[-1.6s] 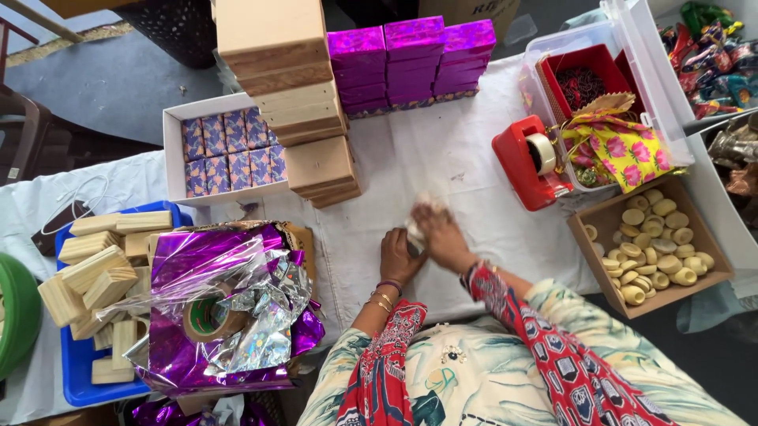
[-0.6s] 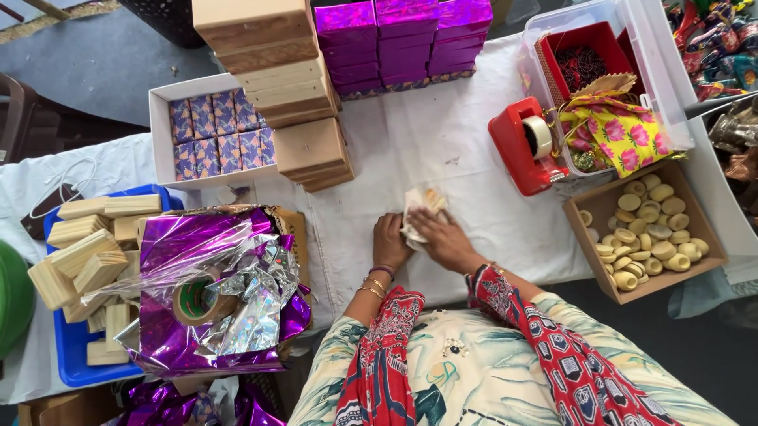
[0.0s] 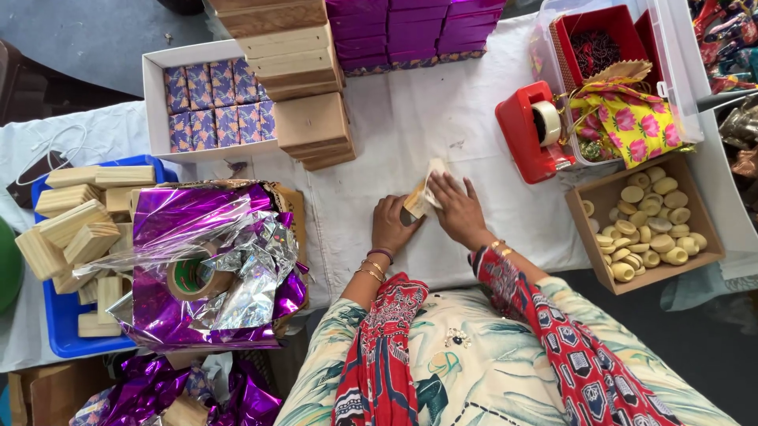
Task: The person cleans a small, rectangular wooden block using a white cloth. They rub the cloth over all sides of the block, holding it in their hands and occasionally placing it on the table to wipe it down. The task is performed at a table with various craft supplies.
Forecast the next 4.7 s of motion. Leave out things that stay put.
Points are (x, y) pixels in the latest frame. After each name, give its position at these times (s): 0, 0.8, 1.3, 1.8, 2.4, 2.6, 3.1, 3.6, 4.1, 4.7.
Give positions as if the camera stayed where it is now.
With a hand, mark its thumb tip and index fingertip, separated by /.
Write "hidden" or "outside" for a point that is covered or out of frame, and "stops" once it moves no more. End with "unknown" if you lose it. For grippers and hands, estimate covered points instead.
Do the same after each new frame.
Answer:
white cloth: (436, 182) (436, 187) (439, 187) (466, 200) (471, 191) (415, 206) (414, 210) (419, 193) (431, 190) (435, 190)
left hand: (420, 220)/(408, 197) (419, 223)/(410, 199) (417, 221)/(407, 197) (412, 212)/(409, 181) (425, 215)/(414, 197) stops
right hand: (432, 208)/(428, 181) (429, 211)/(425, 184) (438, 212)/(429, 186) (464, 218)/(460, 199) (469, 195)/(470, 183) (425, 207)/(421, 189) (418, 213)/(412, 192) (425, 201)/(418, 178) (433, 201)/(423, 183) (426, 207)/(419, 184)

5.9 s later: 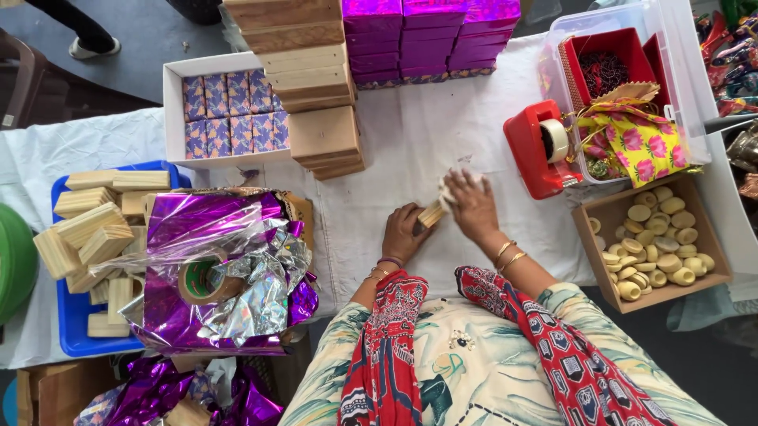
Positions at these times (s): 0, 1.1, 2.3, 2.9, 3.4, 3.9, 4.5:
white cloth: (448, 193) (462, 189) (432, 198) (430, 216) (418, 218) (423, 218) (443, 204)
right hand: (443, 208)/(440, 188) (457, 200)/(460, 186) (425, 202)/(432, 192) (432, 217)/(436, 195) (421, 224)/(418, 200) (428, 220)/(427, 192) (437, 217)/(439, 194)

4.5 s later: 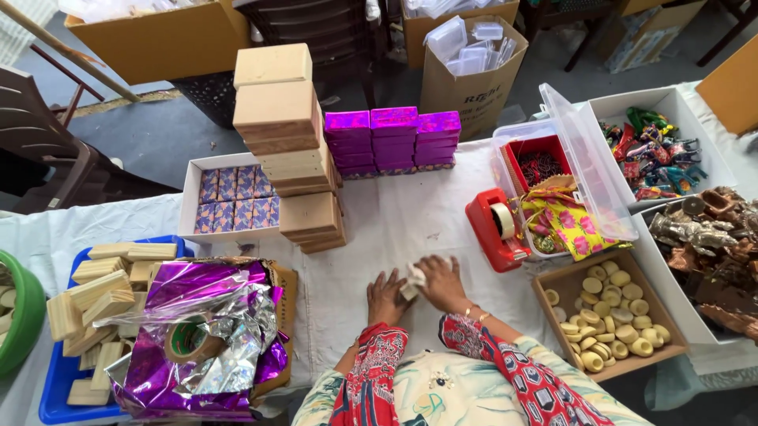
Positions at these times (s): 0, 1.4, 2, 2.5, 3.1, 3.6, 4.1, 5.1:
small rectangular wooden block: (411, 288) (409, 298) (412, 285) (424, 280) (414, 283) (420, 284) (421, 279) (412, 281)
white cloth: (416, 276) (413, 283) (406, 290) (414, 291) (427, 278) (407, 298) (409, 295) (429, 275)
right hand: (411, 287)/(413, 267) (419, 293)/(414, 268) (410, 297)/(406, 271) (425, 301)/(408, 276) (429, 292)/(417, 270) (425, 297)/(407, 277) (419, 304)/(403, 282) (435, 283)/(421, 259)

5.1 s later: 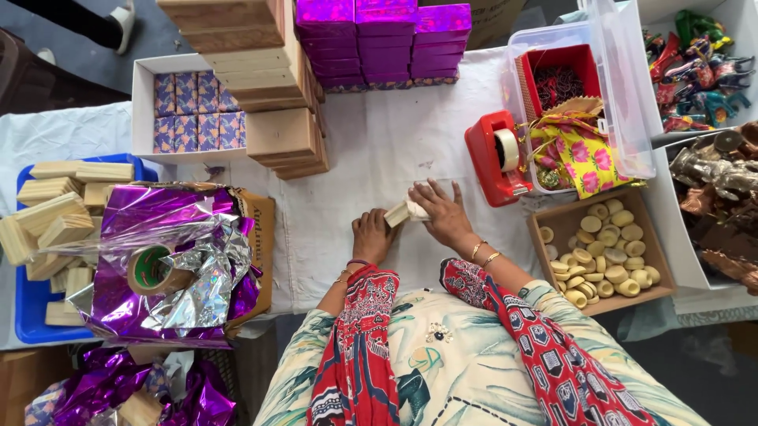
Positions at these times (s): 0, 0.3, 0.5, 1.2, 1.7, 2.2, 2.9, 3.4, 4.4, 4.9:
small rectangular wooden block: (399, 213) (391, 208) (395, 193) (400, 198) (423, 242) (411, 233) (421, 236) (425, 235) (392, 179) (384, 177)
white cloth: (418, 208) (410, 211) (410, 187) (413, 194) (417, 191) (415, 199) (419, 184) (434, 184) (426, 211) (451, 169)
left hand: (399, 228)/(386, 214) (397, 198)/(393, 191) (394, 186)/(394, 178) (386, 182)/(388, 176) (397, 201)/(403, 192) (382, 192)/(394, 185) (396, 197)/(403, 190) (403, 196)/(412, 188) (377, 165)/(383, 153) (377, 167)/(397, 164)
right hand: (424, 217)/(410, 191) (402, 220)/(401, 192) (408, 193)/(409, 162) (408, 200)/(404, 163) (411, 201)/(407, 163) (409, 206)/(409, 163) (412, 195)/(404, 166) (423, 196)/(412, 174) (421, 214)/(414, 190) (438, 187)/(449, 146)

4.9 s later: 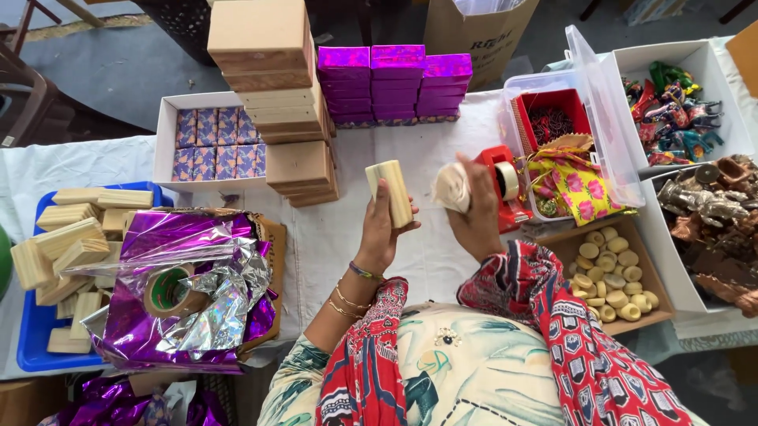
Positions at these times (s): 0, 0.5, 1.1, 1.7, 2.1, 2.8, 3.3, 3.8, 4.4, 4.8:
small rectangular wooden block: (390, 194) (408, 210) (413, 206) (431, 221) (437, 222) (444, 238) (444, 236) (437, 222) (441, 225) (449, 230)
white cloth: (451, 187) (428, 196) (413, 230) (450, 206) (455, 204) (451, 210) (461, 197) (431, 230) (448, 226) (445, 230)
left hand: (385, 184)/(402, 184) (398, 198)/(418, 196) (393, 203)/(419, 203) (411, 202)/(435, 201) (421, 202)/(444, 201) (425, 220)/(448, 223) (426, 216)/(450, 213) (416, 213)/(443, 207) (418, 219)/(435, 208) (419, 221)/(441, 209)
right hand: (440, 204)/(449, 166) (421, 207)/(422, 192) (412, 241)/(412, 225) (435, 210)/(439, 204) (439, 207)/(443, 203) (443, 230)/(443, 220) (451, 206)/(452, 193) (439, 229)/(438, 215) (437, 237)/(435, 222) (443, 243)/(440, 228)

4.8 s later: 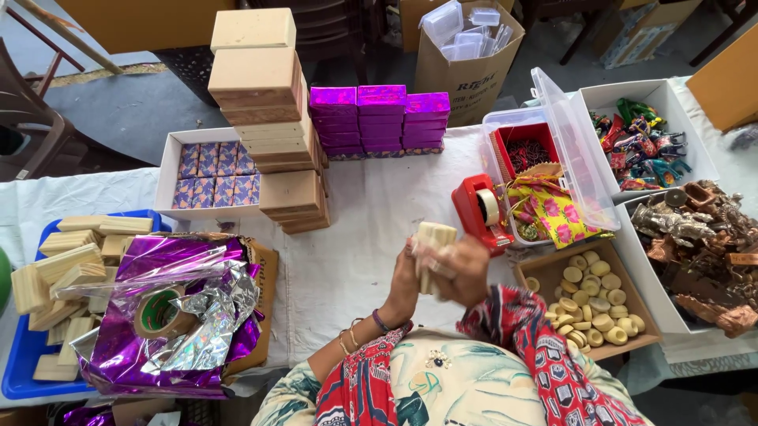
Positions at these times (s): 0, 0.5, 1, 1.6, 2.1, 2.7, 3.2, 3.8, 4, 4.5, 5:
small rectangular wooden block: (434, 253) (438, 261) (434, 252) (430, 244) (428, 239) (429, 253) (410, 243) (395, 226) (417, 253) (414, 244) (399, 225)
white cloth: (428, 251) (450, 226) (427, 253) (427, 253) (450, 237) (450, 215) (429, 239) (417, 250) (433, 223) (430, 223) (421, 241)
left hand: (404, 244)/(427, 233) (404, 252)/(441, 230) (399, 251)/(435, 232) (403, 240)/(435, 235) (421, 229)/(429, 221) (420, 237)/(417, 208) (417, 233)/(408, 209) (402, 230)/(383, 204) (420, 245)/(401, 217) (415, 235)/(405, 212) (403, 227)/(393, 204)
right hand: (426, 264)/(422, 249) (440, 237)/(439, 226) (422, 266)/(421, 250) (422, 253)/(421, 240) (459, 230)/(446, 218) (455, 224)/(456, 191) (440, 239)/(442, 209) (420, 247)/(416, 215) (445, 220)/(429, 197) (440, 223)/(431, 197) (430, 236)/(423, 209)

